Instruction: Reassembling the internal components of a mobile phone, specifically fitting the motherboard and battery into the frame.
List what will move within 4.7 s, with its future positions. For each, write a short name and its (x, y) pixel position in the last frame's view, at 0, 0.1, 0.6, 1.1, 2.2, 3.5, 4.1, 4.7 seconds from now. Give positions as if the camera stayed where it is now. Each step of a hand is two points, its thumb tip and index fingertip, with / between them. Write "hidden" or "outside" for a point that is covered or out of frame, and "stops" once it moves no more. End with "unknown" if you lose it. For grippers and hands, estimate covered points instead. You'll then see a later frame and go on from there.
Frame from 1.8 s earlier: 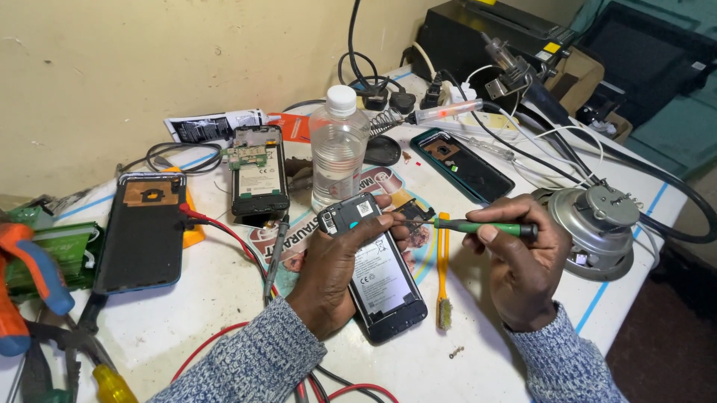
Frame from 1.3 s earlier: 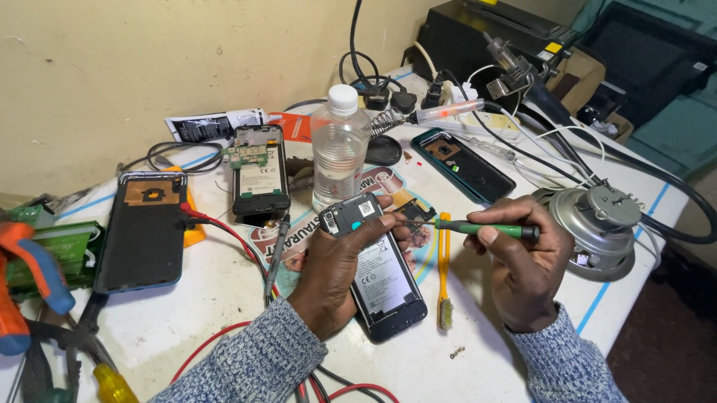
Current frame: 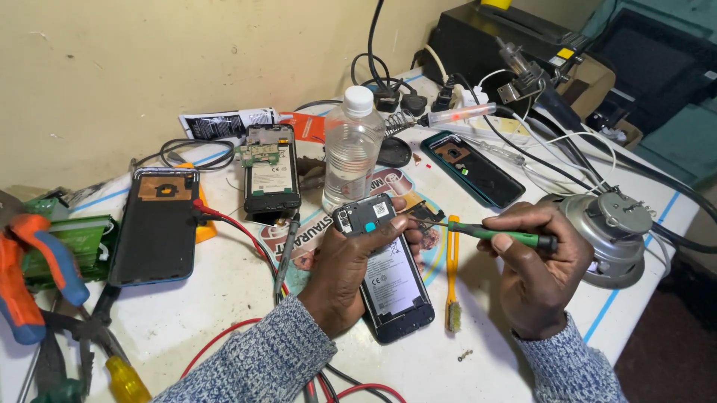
opened smartphone with exposed battery: (384, 269) (385, 269) (385, 269) (387, 273) (397, 276) stops
green-handled precision screwdriver: (484, 232) (485, 233) (485, 234) (487, 227) (435, 208) (411, 173) (394, 189) (451, 175)
left hand: (408, 222)/(406, 204) (408, 222)/(408, 203) (407, 222)/(407, 204) (394, 207)/(409, 206) (389, 209)/(406, 192) (401, 220)/(405, 200) (404, 219)/(406, 202) (407, 219)/(416, 223)
right hand: (503, 236)/(497, 222) (503, 236)/(498, 221) (504, 237)/(497, 223) (504, 228)/(500, 215) (442, 208)/(441, 200) (389, 194)/(384, 182) (389, 189)/(410, 197) (431, 193)/(426, 169)

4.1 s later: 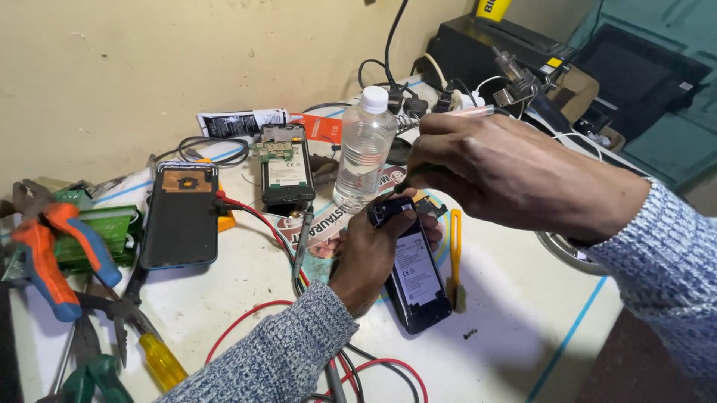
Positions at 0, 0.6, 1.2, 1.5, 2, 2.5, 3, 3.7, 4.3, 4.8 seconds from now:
opened smartphone with exposed battery: (410, 264) (410, 264) (419, 256) (437, 223) (418, 244) stops
green-handled precision screwdriver: (412, 178) (464, 165) (445, 269) (479, 258) (535, 219) (510, 247) (504, 251) stops
left hand: (414, 211)/(415, 196) (419, 209)/(427, 213) (398, 188)/(417, 197) (444, 232)/(428, 180) (424, 221)/(430, 200) (428, 230)/(428, 182) (433, 230)/(429, 188) stops
right hand: (409, 178)/(426, 185) (446, 181)/(441, 160) (416, 283)/(422, 254) (444, 261)/(456, 242) (490, 216)/(504, 205) (467, 242)/(470, 240) (462, 248)/(466, 248) stops

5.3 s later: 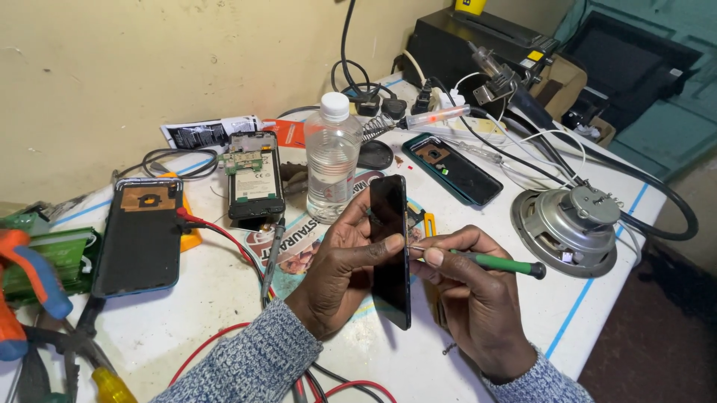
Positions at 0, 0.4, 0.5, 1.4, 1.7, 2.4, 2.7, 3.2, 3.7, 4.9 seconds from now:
opened smartphone with exposed battery: (391, 252) (390, 252) (390, 252) (390, 252) (392, 253) (391, 253) (391, 252) (391, 253) (393, 249) (433, 224)
green-handled precision screwdriver: (477, 259) (477, 259) (477, 259) (476, 258) (478, 259) (478, 258) (477, 258) (478, 257) (479, 255) (470, 294)
left hand: (401, 239)/(400, 186) (401, 239)/(401, 185) (400, 239)/(401, 185) (401, 239)/(402, 185) (402, 240)/(400, 186) (402, 240)/(404, 187) (401, 240)/(402, 184) (402, 240)/(403, 186) (399, 234)/(399, 188) (353, 182)/(425, 196)
right hand: (431, 255)/(438, 254) (431, 254)/(436, 253) (431, 253)/(437, 254) (431, 253)/(438, 253) (431, 254)/(438, 254) (432, 255)/(438, 254) (432, 254)/(438, 253) (432, 254)/(439, 254) (436, 251)/(442, 252) (457, 242)/(448, 228)

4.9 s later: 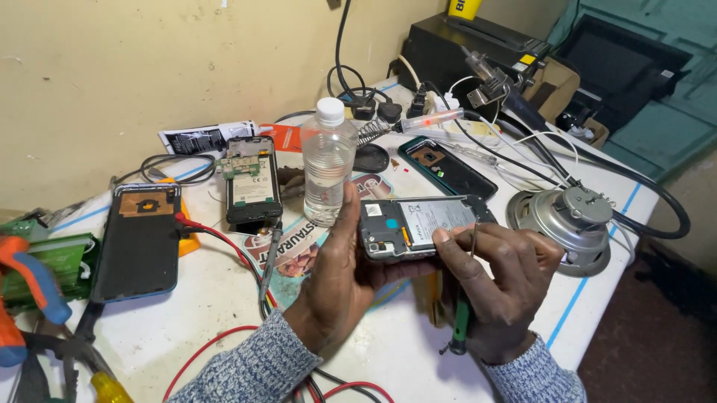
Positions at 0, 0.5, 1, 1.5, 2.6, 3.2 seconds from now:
opened smartphone with exposed battery: (427, 227) (429, 231) (433, 240) (439, 253) (428, 250) (401, 233)
green-handled precision screwdriver: (464, 296) (469, 303) (550, 261) (556, 272) (539, 265) (502, 257)
left hand: (348, 186)/(419, 200) (382, 213)/(412, 235) (387, 221)/(411, 243) (388, 238)/(395, 218) (385, 223)/(394, 211) (428, 265)/(415, 199)
right hand: (450, 244)/(441, 230) (444, 263)/(444, 246) (507, 254)/(523, 204) (501, 242)/(514, 220) (492, 242)/(493, 225) (462, 241)/(448, 229)

